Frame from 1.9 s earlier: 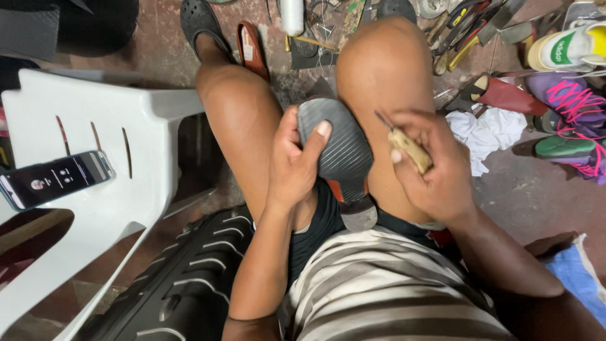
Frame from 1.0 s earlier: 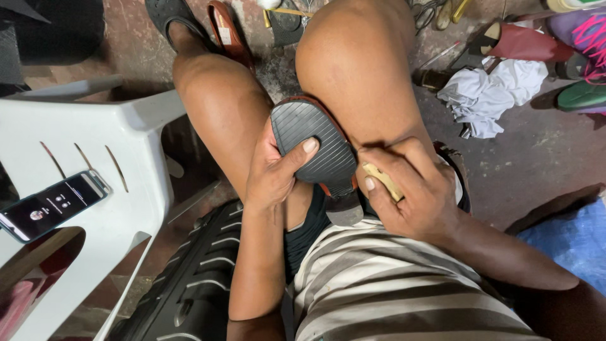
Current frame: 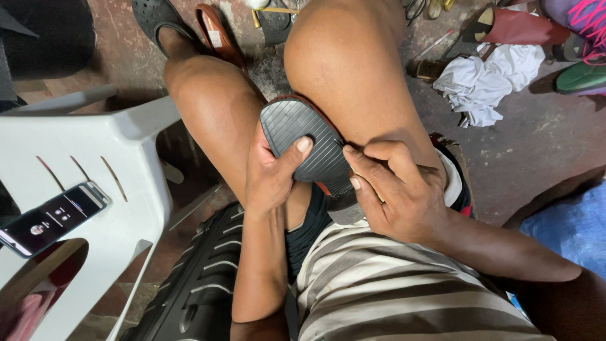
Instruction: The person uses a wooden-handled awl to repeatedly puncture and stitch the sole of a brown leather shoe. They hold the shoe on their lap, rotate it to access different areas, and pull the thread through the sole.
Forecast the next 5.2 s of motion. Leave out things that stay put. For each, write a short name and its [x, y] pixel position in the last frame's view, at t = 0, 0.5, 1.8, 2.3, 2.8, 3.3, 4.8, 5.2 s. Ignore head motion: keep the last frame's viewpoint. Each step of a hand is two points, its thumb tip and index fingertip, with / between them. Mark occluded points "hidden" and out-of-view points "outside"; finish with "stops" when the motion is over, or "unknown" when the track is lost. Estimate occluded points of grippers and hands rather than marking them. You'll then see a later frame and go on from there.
wooden-handled awl: [354, 169] [343, 140] hidden hidden [355, 150] [341, 141] [329, 116] [354, 141]
left hand: [309, 139]/[296, 105] [314, 139]/[298, 107] [317, 139]/[300, 107] [319, 140]/[303, 108] [311, 140]/[299, 110] [313, 140]/[302, 112] [324, 141]/[307, 111] [314, 142]/[304, 116]
right hand: [355, 176]/[349, 151] [354, 168]/[350, 143] [349, 156]/[342, 132] [347, 153]/[341, 131] [360, 149]/[342, 131] [353, 171]/[346, 144] [340, 144]/[335, 121] [364, 146]/[342, 126]

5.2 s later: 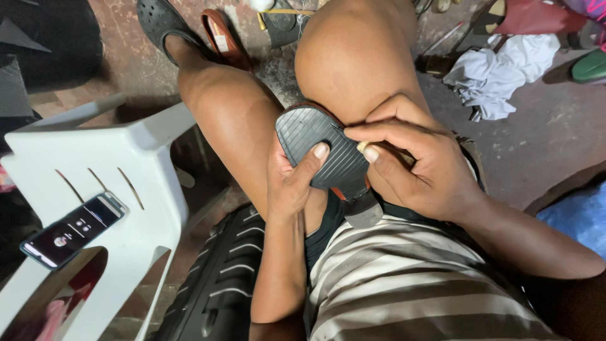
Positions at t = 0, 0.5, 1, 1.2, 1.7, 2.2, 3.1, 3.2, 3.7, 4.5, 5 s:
brown leather shoe with black sole: [328, 159] [324, 165] [319, 150] [318, 147] [317, 146] [325, 157] [329, 151] [329, 150] [327, 145] [338, 157] [340, 162]
wooden-handled awl: [364, 147] [354, 140] [344, 134] [344, 125] [338, 120] [368, 147] [350, 126] [348, 122] [357, 130] [372, 143] hidden
left hand: [323, 147]/[312, 120] [330, 155]/[319, 125] [334, 151]/[318, 120] [333, 149]/[319, 120] [337, 149]/[320, 118] [333, 151]/[319, 121] [344, 145]/[331, 120] [345, 145]/[331, 118] [346, 145]/[330, 115] [344, 148]/[333, 118] [350, 150]/[344, 126]
right hand: [374, 152]/[351, 133] [358, 177]/[351, 153] [358, 155]/[351, 132] [358, 154]/[350, 128] [351, 146]/[345, 120] [361, 145]/[346, 123] [369, 156]/[360, 129] [366, 153]/[356, 126] [360, 147]/[350, 118] [372, 145]/[354, 123] [373, 162]/[367, 140]

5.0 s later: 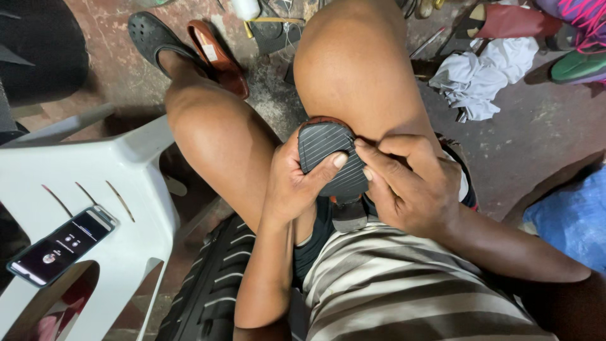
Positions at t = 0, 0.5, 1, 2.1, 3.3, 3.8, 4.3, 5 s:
wooden-handled awl: hidden hidden hidden [406, 177] [353, 141] hidden hidden [395, 157]
left hand: [345, 157]/[338, 132] [346, 156]/[337, 129] [345, 154]/[334, 128] [353, 171]/[353, 143] [356, 165]/[351, 143] [352, 163]/[348, 141] [353, 165]/[348, 144] [346, 170]/[344, 141]
right hand: [368, 168]/[362, 147] [365, 160]/[356, 135] [365, 157]/[349, 131] [390, 169]/[376, 148] [377, 163]/[359, 144] [371, 158]/[351, 142] [369, 155]/[345, 138] [374, 153]/[356, 138]

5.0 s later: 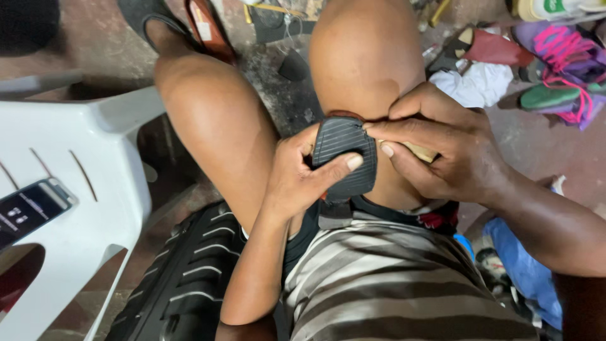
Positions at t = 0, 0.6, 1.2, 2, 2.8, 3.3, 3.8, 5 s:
brown leather shoe with black sole: [344, 166] [356, 170] [358, 168] [357, 169] [357, 170] [357, 174] [375, 172] [363, 146]
wooden-handled awl: [411, 148] [395, 143] [381, 138] [372, 137] [368, 136] [435, 152] [453, 186] [420, 160]
left hand: [358, 160]/[356, 131] [375, 162]/[371, 144] [380, 163]/[376, 143] [378, 166]/[371, 147] [377, 165]/[370, 144] [365, 171]/[349, 148] [380, 184]/[353, 161] [388, 150]/[346, 150]
right hand: [389, 144]/[375, 127] [401, 168]/[392, 147] [400, 160]/[389, 140] [395, 160]/[380, 142] [395, 159]/[377, 141] [408, 153]/[392, 135] [436, 178]/[432, 161] [411, 155]/[413, 129]

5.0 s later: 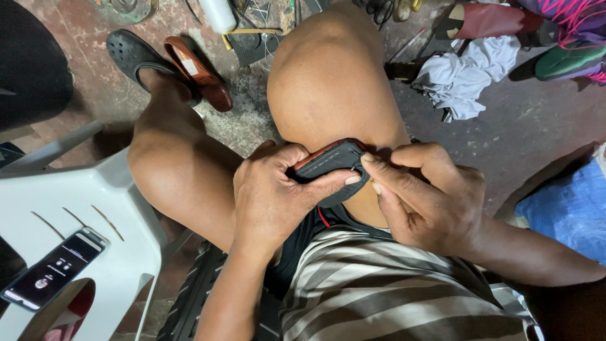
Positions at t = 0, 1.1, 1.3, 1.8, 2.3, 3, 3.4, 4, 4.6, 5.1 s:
brown leather shoe with black sole: [329, 172] [333, 175] [333, 176] [318, 179] [314, 172] [276, 158] [282, 154] [278, 154] stops
wooden-handled awl: [383, 186] hidden hidden [417, 186] [415, 192] [400, 202] [401, 197] [391, 184] [385, 181] [404, 175]
left hand: [352, 176]/[313, 177] [356, 179]/[313, 178] [357, 181]/[317, 178] [303, 216]/[269, 222] [309, 194]/[313, 196] [334, 175]/[310, 152] [332, 166]/[311, 143] [331, 167]/[312, 144] [332, 168]/[312, 146] [334, 170]/[315, 146]
right hand: [376, 179]/[370, 155] [383, 176]/[365, 159] [393, 179]/[371, 160] [395, 176]/[377, 158] [393, 178]/[377, 160] [379, 187]/[373, 167] [380, 182]/[376, 161] [376, 174]/[370, 155] [379, 174]/[367, 155] [388, 170]/[365, 155]

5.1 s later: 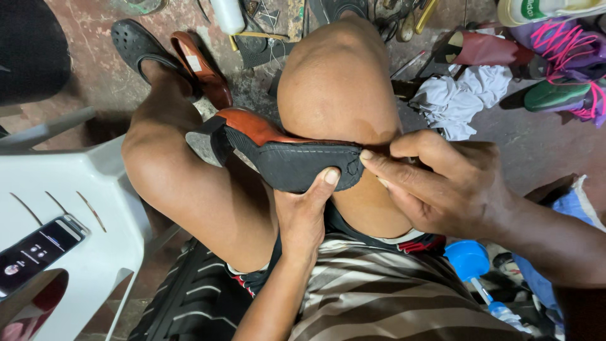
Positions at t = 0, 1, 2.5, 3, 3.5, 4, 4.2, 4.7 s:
brown leather shoe with black sole: [279, 154] [283, 162] [262, 166] [268, 163] [258, 162] [247, 153] [229, 163] [221, 145]
wooden-handled awl: [405, 181] [446, 171] [307, 176] [389, 164] [380, 160] [398, 133] [462, 104] [388, 186]
left hand: [335, 174]/[316, 149] [334, 181]/[309, 151] [326, 178]/[304, 155] [334, 185]/[315, 162] [214, 163]/[253, 150] [210, 152]/[239, 138] [185, 163]/[215, 153] [178, 152]/[189, 121]
right hand: [388, 177]/[368, 159] [465, 159]/[434, 132] [334, 188]/[307, 177] [358, 194]/[376, 148] [350, 178]/[364, 142] [363, 132]/[386, 108] [421, 109]/[460, 64] [369, 191]/[374, 160]

